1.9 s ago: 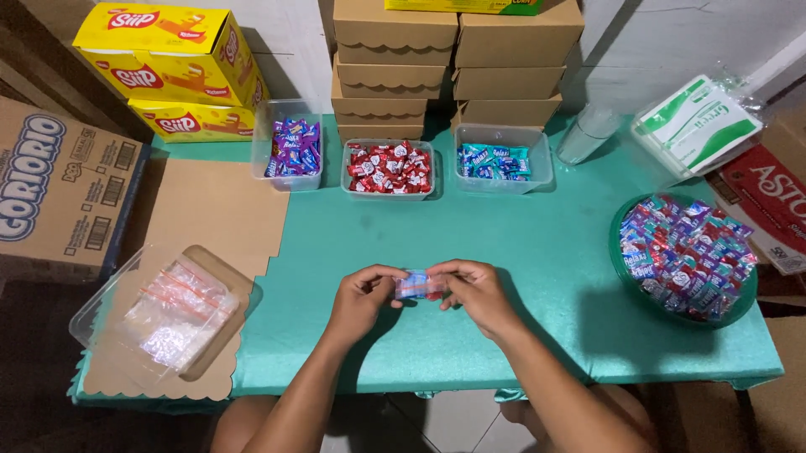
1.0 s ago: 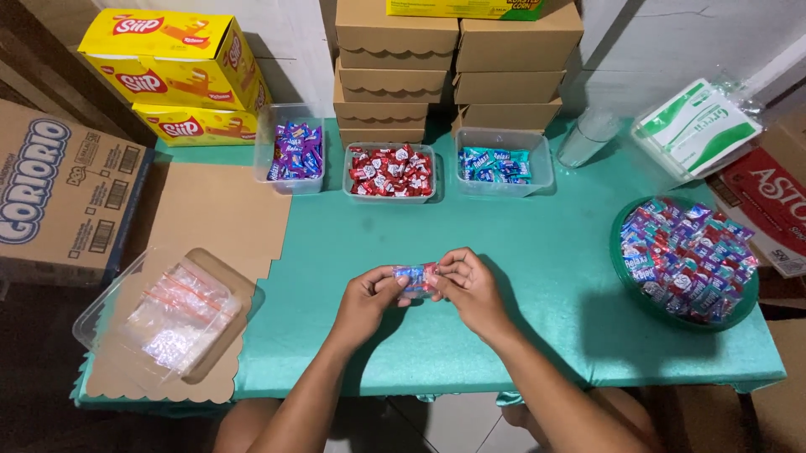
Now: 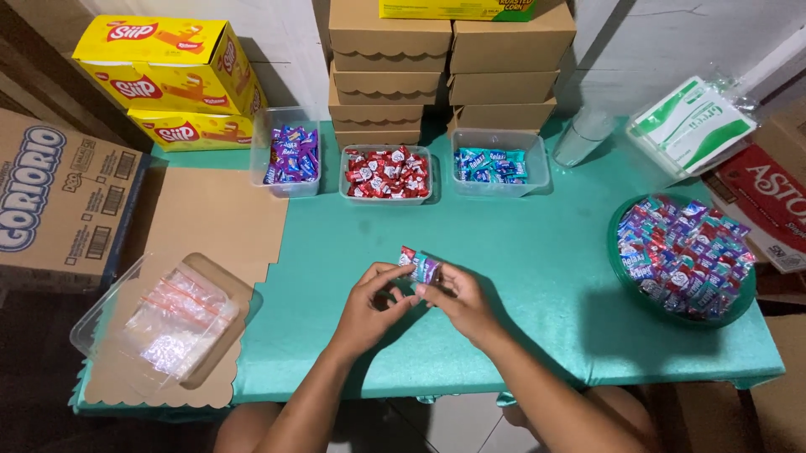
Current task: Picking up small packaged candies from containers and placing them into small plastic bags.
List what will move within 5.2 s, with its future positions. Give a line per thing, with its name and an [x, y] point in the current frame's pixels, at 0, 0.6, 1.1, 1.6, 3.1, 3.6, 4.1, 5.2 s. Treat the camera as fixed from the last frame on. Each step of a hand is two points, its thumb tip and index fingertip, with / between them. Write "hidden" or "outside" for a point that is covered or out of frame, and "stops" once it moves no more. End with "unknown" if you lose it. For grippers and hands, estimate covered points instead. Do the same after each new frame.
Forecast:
small plastic bag filled with candies: [419, 266] [413, 272] [414, 274] [415, 274] [710, 323] [709, 321] hidden hidden
left hand: [418, 302]/[414, 268] [408, 280]/[412, 281] stops
right hand: [417, 289]/[417, 271] [424, 284]/[423, 259] [428, 287]/[427, 269] [422, 288]/[426, 262] [703, 333]/[714, 325] [711, 337]/[713, 326] [650, 300]/[659, 288] [443, 297]/[439, 289]

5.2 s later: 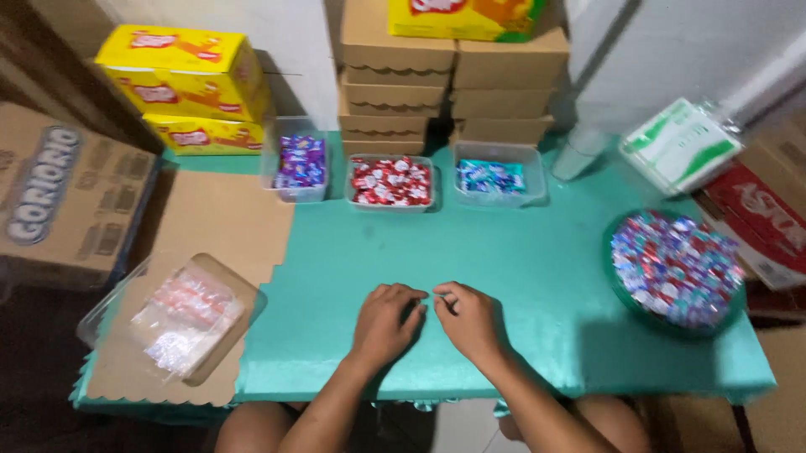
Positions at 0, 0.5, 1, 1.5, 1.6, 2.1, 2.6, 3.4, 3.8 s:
small clear plastic zip bag: hidden hidden [140, 313] [129, 318] [160, 315] [418, 289] stops
left hand: [422, 309]/[426, 298] [434, 339]/[437, 316] [446, 331]/[446, 306] [410, 316]/[409, 294] [405, 314]/[406, 292] [377, 284]/[399, 282] [397, 294]/[402, 279] [387, 290]/[393, 290] [399, 301]/[409, 291]
right hand: [439, 300]/[436, 293] [228, 334]/[220, 319] [176, 327]/[158, 323] [155, 320]/[153, 322] [182, 307]/[175, 307] [435, 285]/[434, 278] [441, 289]/[437, 283] [443, 294]/[417, 285] [435, 290]/[428, 285]

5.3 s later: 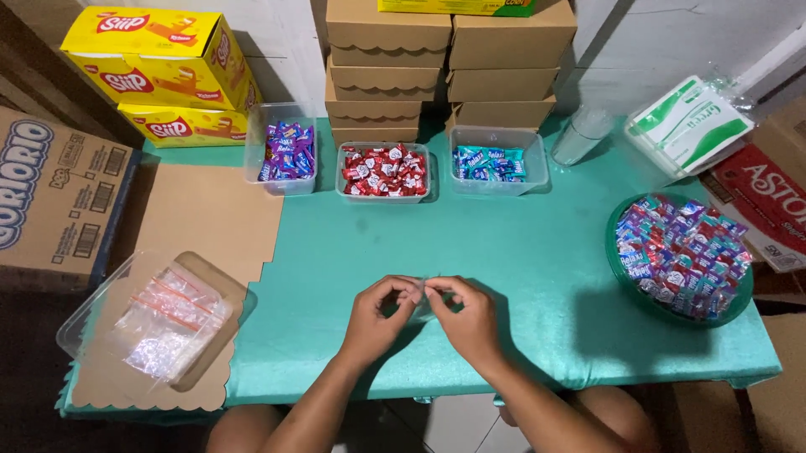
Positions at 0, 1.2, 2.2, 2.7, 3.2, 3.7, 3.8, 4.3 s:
small clear plastic zip bag: [422, 299] [425, 305] [417, 291] [423, 282] [409, 277] [417, 276] stops
left hand: [416, 297]/[416, 296] [402, 281]/[409, 285] [411, 291]/[411, 288] [429, 312]/[426, 289] [415, 301]/[418, 293] [406, 292]/[407, 290] stops

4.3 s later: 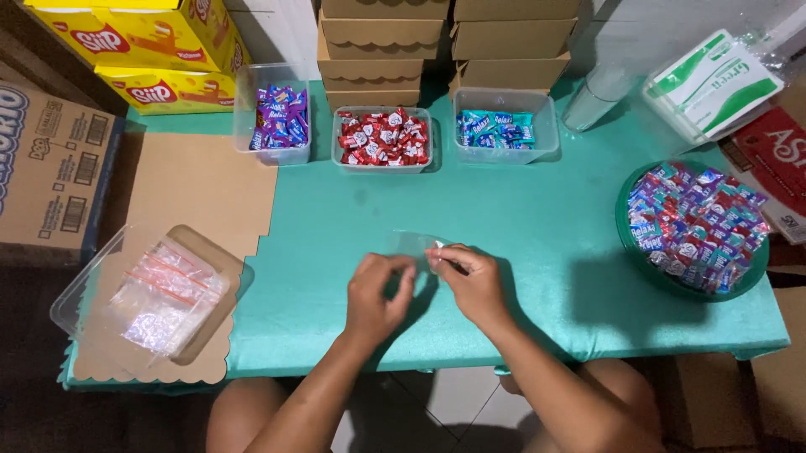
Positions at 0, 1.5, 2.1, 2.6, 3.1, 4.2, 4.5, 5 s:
small clear plastic zip bag: [417, 250] [420, 277] [415, 278] [404, 266] [389, 276] [377, 283] [384, 279] [389, 266]
purple wrapped candy: hidden hidden hidden hidden hidden hidden [256, 104] [368, 181]
left hand: [410, 267]/[411, 262] [428, 290]/[429, 250] [424, 289]/[419, 257] [416, 279]/[409, 252] [400, 285]/[395, 264] [387, 288]/[389, 267] [386, 291]/[391, 266] [397, 280]/[386, 246]
right hand: [435, 263]/[430, 255] [417, 282]/[419, 269] [442, 276]/[426, 274] [430, 250]/[420, 242] [293, 144]/[281, 126] [270, 109]/[265, 104] [261, 105]/[253, 97] [379, 182]/[372, 160]

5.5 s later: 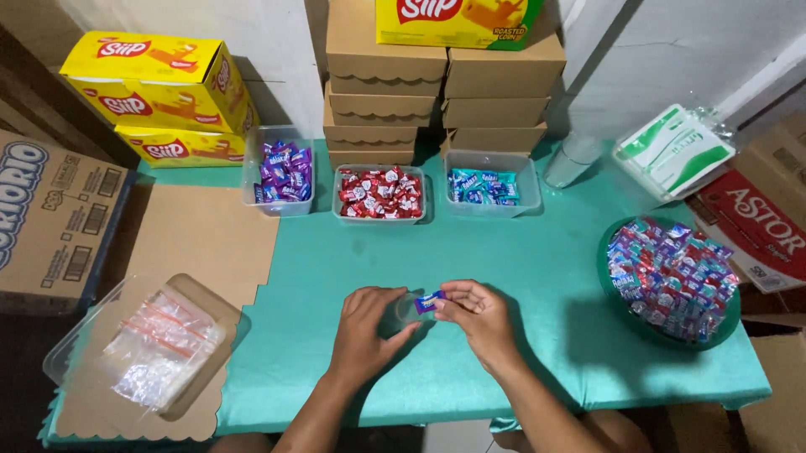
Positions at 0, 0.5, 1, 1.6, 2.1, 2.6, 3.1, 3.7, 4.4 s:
small clear plastic zip bag: [409, 310] [410, 312] [410, 315] [410, 314] [413, 315] [414, 312] [410, 327] [409, 325] [417, 303]
purple wrapped candy: [428, 302] [414, 310] [408, 318] hidden hidden [397, 320] [393, 335] [393, 333] hidden
teal wrapped candy: hidden hidden hidden hidden hidden hidden hidden [498, 168] [471, 229]
left hand: [417, 330]/[405, 292] [417, 327]/[407, 291] [417, 327]/[410, 291] [415, 331]/[411, 295] [416, 332]/[407, 296] [411, 334]/[399, 299] [409, 344]/[397, 311] [413, 342]/[398, 308] [415, 320]/[405, 283]
right hand: [441, 308]/[442, 289] [434, 316]/[421, 306] [428, 331]/[408, 318] [423, 336]/[404, 324] [440, 316]/[425, 302] [515, 186]/[511, 178] [501, 197]/[503, 185] [507, 178]/[502, 164] [478, 244]/[474, 231]

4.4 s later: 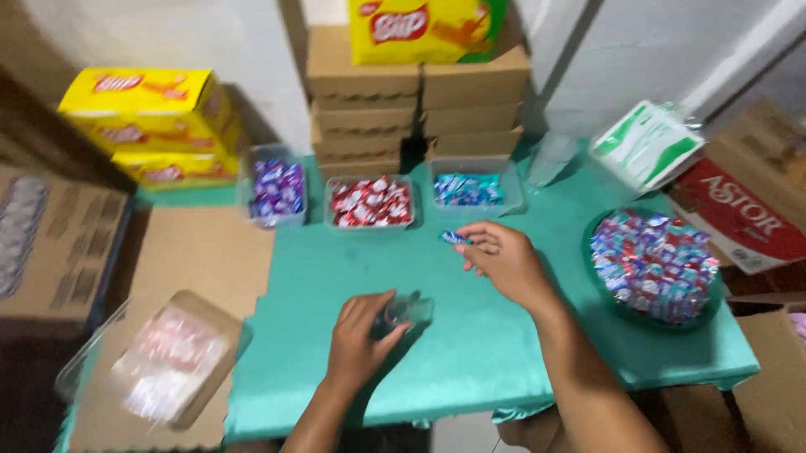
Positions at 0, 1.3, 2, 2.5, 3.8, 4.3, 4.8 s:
teal wrapped candy: [453, 238] [415, 305] [409, 322] hidden [393, 320] [393, 322] [387, 313]
red and white wrapped candy: hidden hidden hidden hidden [350, 205] [353, 195] [393, 210]
right hand: [461, 252]/[457, 239] [432, 320]/[420, 306] [423, 344]/[405, 323] [421, 332]/[409, 322] [348, 209]/[346, 208] [356, 203]/[343, 188] [393, 214]/[388, 207]

